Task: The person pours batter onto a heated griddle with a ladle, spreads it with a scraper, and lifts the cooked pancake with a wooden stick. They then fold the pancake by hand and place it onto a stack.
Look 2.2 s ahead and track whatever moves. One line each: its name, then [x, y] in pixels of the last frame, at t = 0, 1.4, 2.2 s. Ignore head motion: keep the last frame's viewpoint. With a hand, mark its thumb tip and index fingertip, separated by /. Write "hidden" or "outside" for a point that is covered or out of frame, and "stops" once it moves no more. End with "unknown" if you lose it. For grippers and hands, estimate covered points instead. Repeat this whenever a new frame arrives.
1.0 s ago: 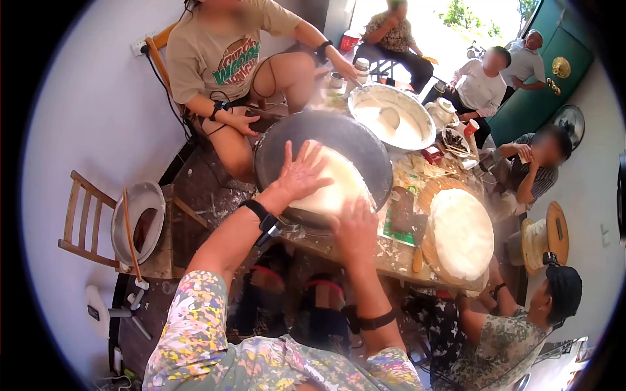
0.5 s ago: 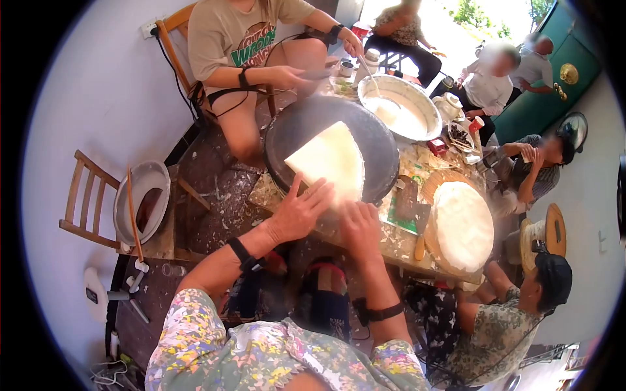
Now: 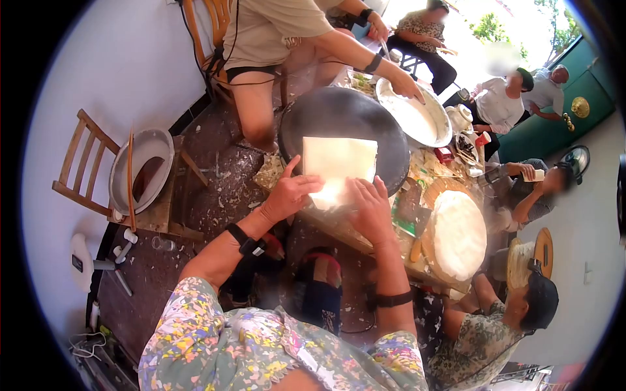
left hand: [309, 195]/[320, 189] [311, 179]/[316, 171] [331, 189]/[329, 154]
right hand: [343, 205]/[351, 182] [350, 200]/[352, 187] [334, 189]/[349, 157]

